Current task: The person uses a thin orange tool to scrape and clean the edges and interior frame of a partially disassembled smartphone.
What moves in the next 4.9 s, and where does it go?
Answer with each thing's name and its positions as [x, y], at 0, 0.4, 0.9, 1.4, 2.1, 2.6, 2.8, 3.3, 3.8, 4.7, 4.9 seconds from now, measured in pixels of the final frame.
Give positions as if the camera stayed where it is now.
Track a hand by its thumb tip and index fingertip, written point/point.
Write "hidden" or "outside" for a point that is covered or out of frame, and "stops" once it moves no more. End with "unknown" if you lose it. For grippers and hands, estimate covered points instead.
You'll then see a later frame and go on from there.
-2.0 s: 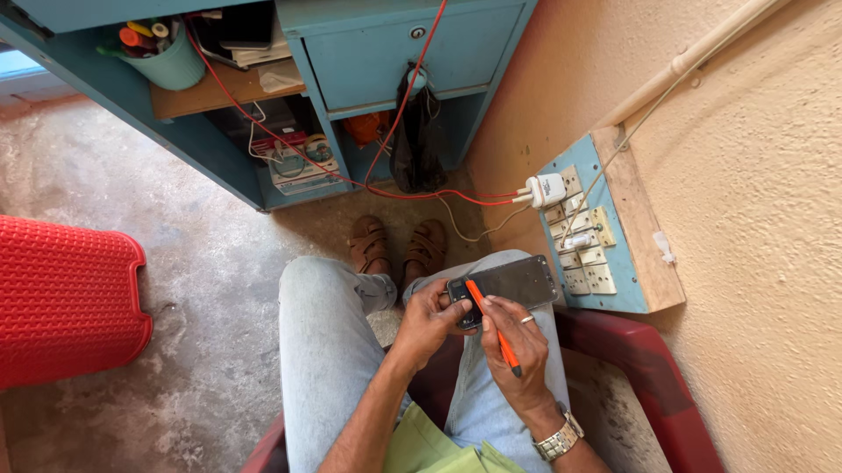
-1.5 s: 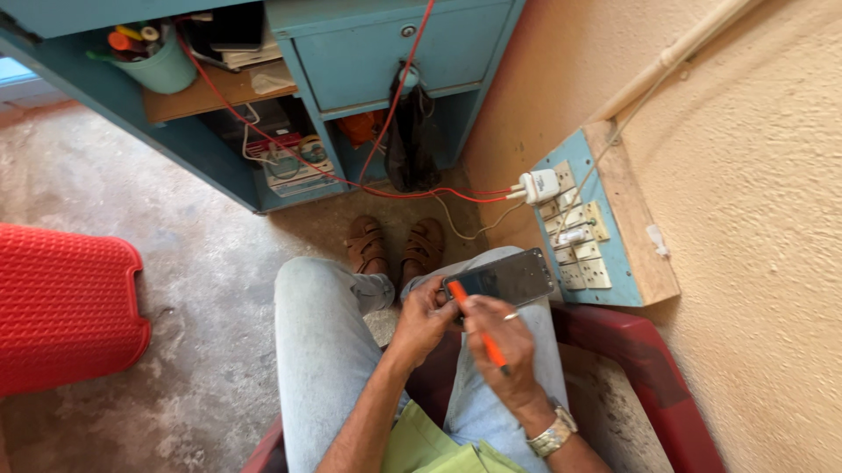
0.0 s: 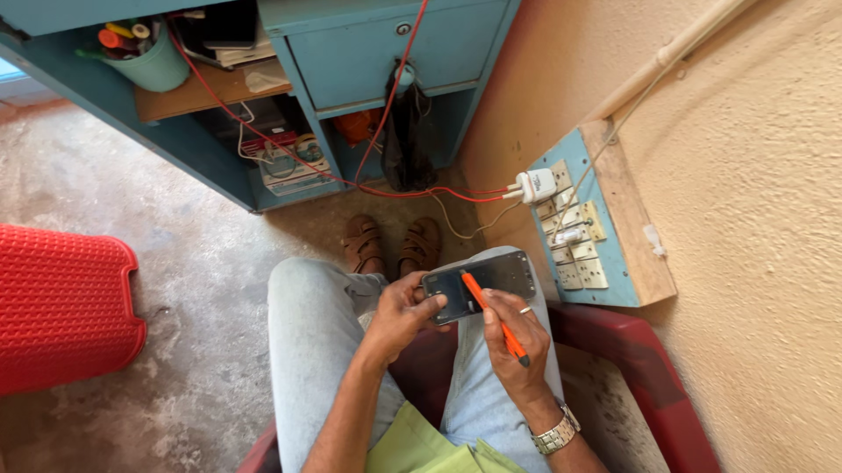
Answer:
thin orange tool: [495, 318] [475, 321] [472, 322] [468, 321] [467, 320] [469, 322] [469, 319] [470, 317] [483, 313] stops
partially disassembled black smartphone: [479, 288] [480, 286] [483, 283] [483, 283] [484, 282] [483, 283] [483, 282] [485, 281] [489, 278] stops
left hand: [442, 298]/[446, 283] [446, 297]/[449, 281] [447, 295]/[451, 279] [447, 295]/[450, 279] [447, 293]/[450, 279] [448, 292]/[452, 278] [448, 292]/[451, 278] [448, 292]/[453, 273] [455, 289]/[456, 274] stops
right hand: [488, 309]/[486, 294] [465, 314]/[464, 295] [460, 317]/[457, 299] [457, 316]/[456, 296] [457, 314]/[456, 294] [456, 316]/[453, 296] [458, 313]/[456, 292] [462, 310]/[460, 291] [474, 306]/[471, 290] stops

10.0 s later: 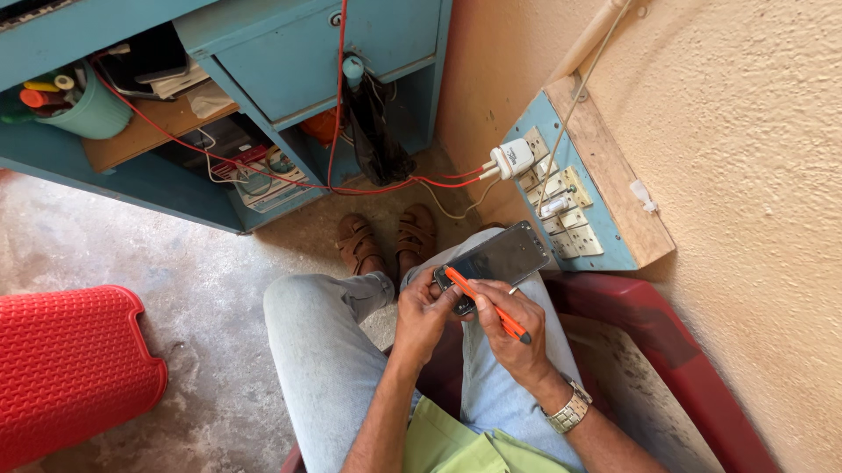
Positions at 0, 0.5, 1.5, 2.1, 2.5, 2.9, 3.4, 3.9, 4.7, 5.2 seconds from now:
thin orange tool: [488, 305] [507, 286] [506, 288] [502, 289] [480, 315] [478, 314] [479, 311] [479, 311] [480, 311] [491, 306]
left hand: [459, 285]/[458, 269] [457, 288]/[450, 266] [441, 267]/[434, 266] [429, 285]/[417, 264] [453, 291]/[456, 282] [451, 293]/[456, 280] [452, 293]/[456, 279] stops
right hand: [480, 297]/[473, 284] [503, 280]/[495, 262] [500, 276]/[495, 262] [489, 283]/[490, 262] [466, 313]/[461, 291] [463, 314]/[458, 293] [465, 311]/[458, 290] [466, 309]/[461, 290] [468, 308]/[465, 288] [480, 297]/[480, 279]

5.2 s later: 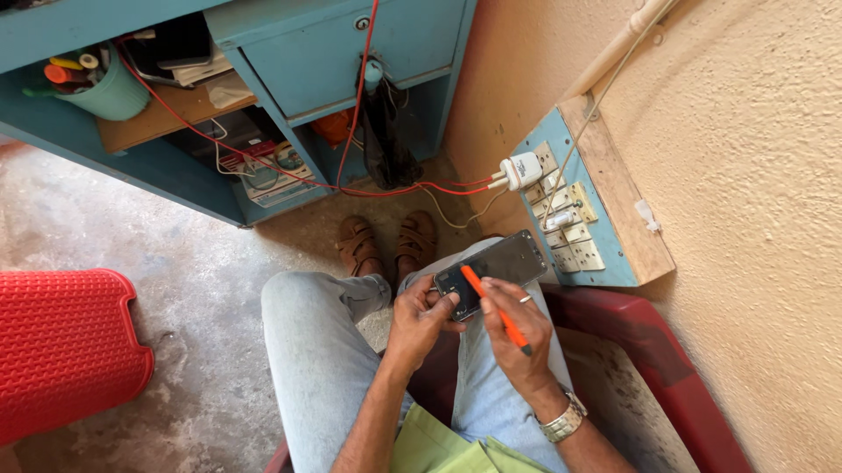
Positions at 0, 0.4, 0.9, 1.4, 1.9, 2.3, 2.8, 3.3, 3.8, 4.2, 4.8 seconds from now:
thin orange tool: [496, 310] [497, 310] [479, 318] [470, 314] [521, 289] [503, 299] [532, 290] [541, 282] [534, 283] [508, 300] [509, 300]
partially disassembled black smartphone: [489, 275] [489, 274] [490, 270] [483, 268] [485, 271] [481, 273] [479, 283] stops
left hand: [455, 294]/[456, 277] [455, 294]/[456, 277] [455, 293]/[457, 278] [451, 293]/[452, 273] [451, 294]/[454, 273] [445, 295]/[446, 279] [455, 293]/[460, 291] [450, 294]/[456, 296] [445, 294]/[451, 286] stops
right hand: [485, 301]/[486, 282] [487, 297]/[488, 280] [466, 307]/[467, 292] [459, 308]/[458, 294] [515, 280]/[516, 262] [496, 295]/[492, 278] [539, 287]/[520, 267] [537, 277]/[540, 258] [529, 278]/[530, 259] [501, 296]/[500, 277] [505, 294]/[505, 273]

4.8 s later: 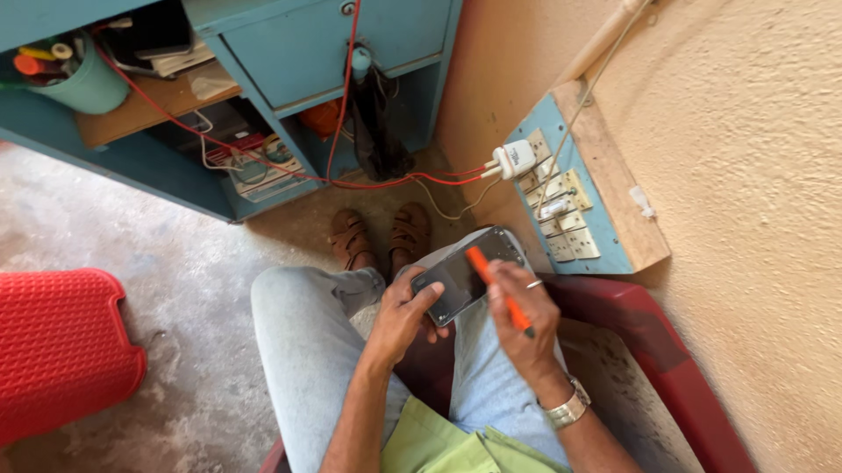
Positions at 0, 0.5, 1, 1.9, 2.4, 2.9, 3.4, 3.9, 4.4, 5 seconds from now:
thin orange tool: [500, 292] [495, 299] [476, 311] [459, 322] [461, 320] [476, 307] [476, 303] [467, 313] [479, 308] [509, 283]
partially disassembled black smartphone: [467, 276] [469, 276] [468, 276] [466, 274] [465, 269] [464, 272] [461, 286] [447, 300] [447, 287] [489, 263]
left hand: [436, 288]/[438, 279] [439, 289]/[435, 284] [437, 291]/[440, 283] [440, 297]/[439, 279] [442, 298]/[439, 278] [442, 297]/[434, 279] [428, 280]/[436, 282] [414, 296]/[420, 290] [414, 292]/[422, 290] [459, 264]/[463, 252]
right hand: [496, 286]/[495, 265] [491, 290]/[487, 270] [469, 307]/[462, 289] [452, 320]/[444, 304] [454, 319]/[446, 302] [469, 303]/[460, 287] [471, 299]/[463, 281] [464, 312]/[455, 295] [475, 309]/[468, 291] [508, 282]/[498, 266]

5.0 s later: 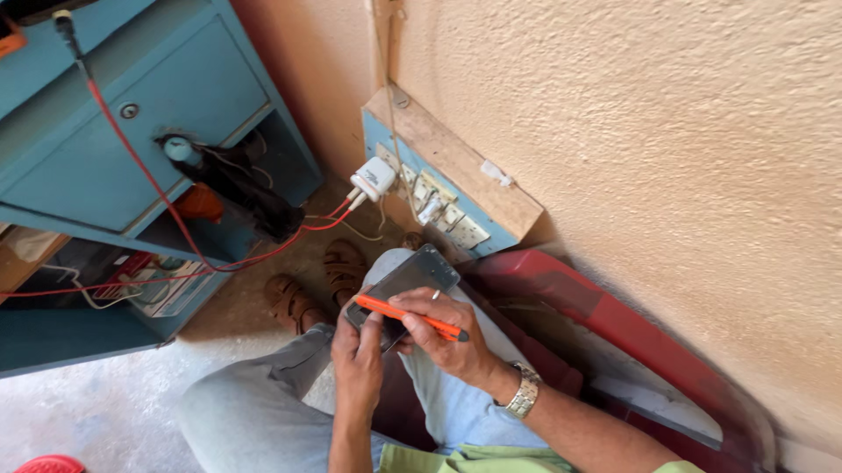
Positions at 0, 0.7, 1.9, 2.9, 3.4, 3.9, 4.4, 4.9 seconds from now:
thin orange tool: [412, 318] [405, 326] [413, 314] [415, 309] [429, 294] [445, 291] [434, 315] [436, 315]
left hand: [371, 313]/[373, 296] [373, 313]/[376, 292] [375, 320]/[374, 302] [314, 319]/[318, 331] [368, 325]/[371, 324] [371, 333]/[378, 331] [370, 333]/[368, 309] [371, 332]/[369, 308]
right hand: [409, 319]/[396, 305] [400, 329]/[388, 316] [412, 314]/[398, 303] [411, 307]/[400, 297] [423, 294]/[415, 276] [438, 290]/[431, 272] [426, 315]/[417, 301] [428, 309]/[420, 297]

